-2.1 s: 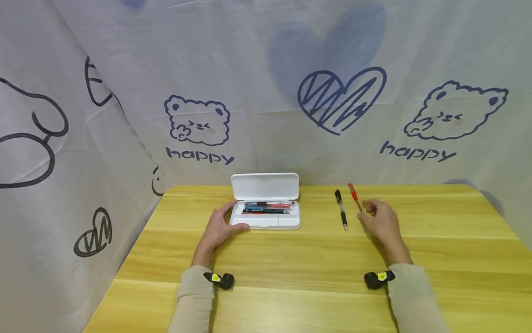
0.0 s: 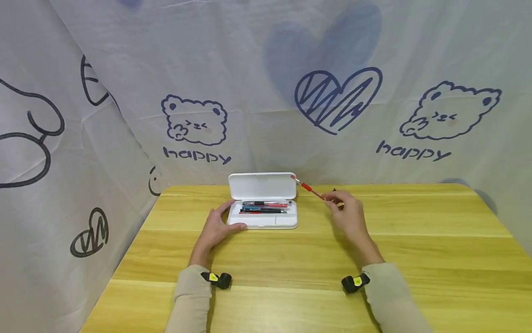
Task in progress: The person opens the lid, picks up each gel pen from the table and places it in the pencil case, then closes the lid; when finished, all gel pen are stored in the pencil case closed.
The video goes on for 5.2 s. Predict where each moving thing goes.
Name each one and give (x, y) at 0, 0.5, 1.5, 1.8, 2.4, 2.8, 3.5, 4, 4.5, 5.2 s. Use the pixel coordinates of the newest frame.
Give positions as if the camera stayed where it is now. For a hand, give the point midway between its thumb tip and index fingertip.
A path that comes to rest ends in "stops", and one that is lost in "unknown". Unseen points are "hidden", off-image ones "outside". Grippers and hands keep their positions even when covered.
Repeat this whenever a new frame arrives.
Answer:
red gel pen: (311, 191) (280, 197) (260, 212) stops
black gel pen: (338, 209) (338, 209) (338, 209) (338, 209) (338, 209) (339, 209) (339, 208) (330, 204) (306, 201) (272, 197)
right hand: (320, 197) (293, 201) (272, 207) (272, 207) (290, 199) (320, 193) (332, 208) (333, 208) (314, 205) (283, 199)

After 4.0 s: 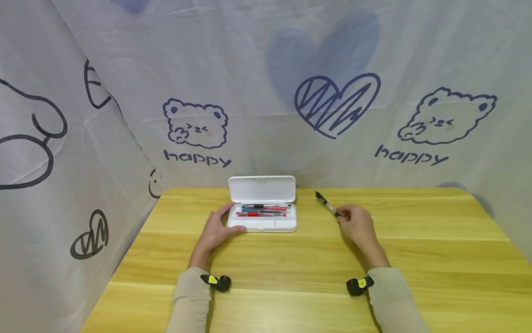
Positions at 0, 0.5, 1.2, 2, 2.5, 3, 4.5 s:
black gel pen: (329, 207) (305, 204) (271, 200) (262, 210) (265, 210) (265, 210) hidden
right hand: (332, 211) (314, 208) (283, 202) (272, 206) (288, 199) (293, 201) (288, 208)

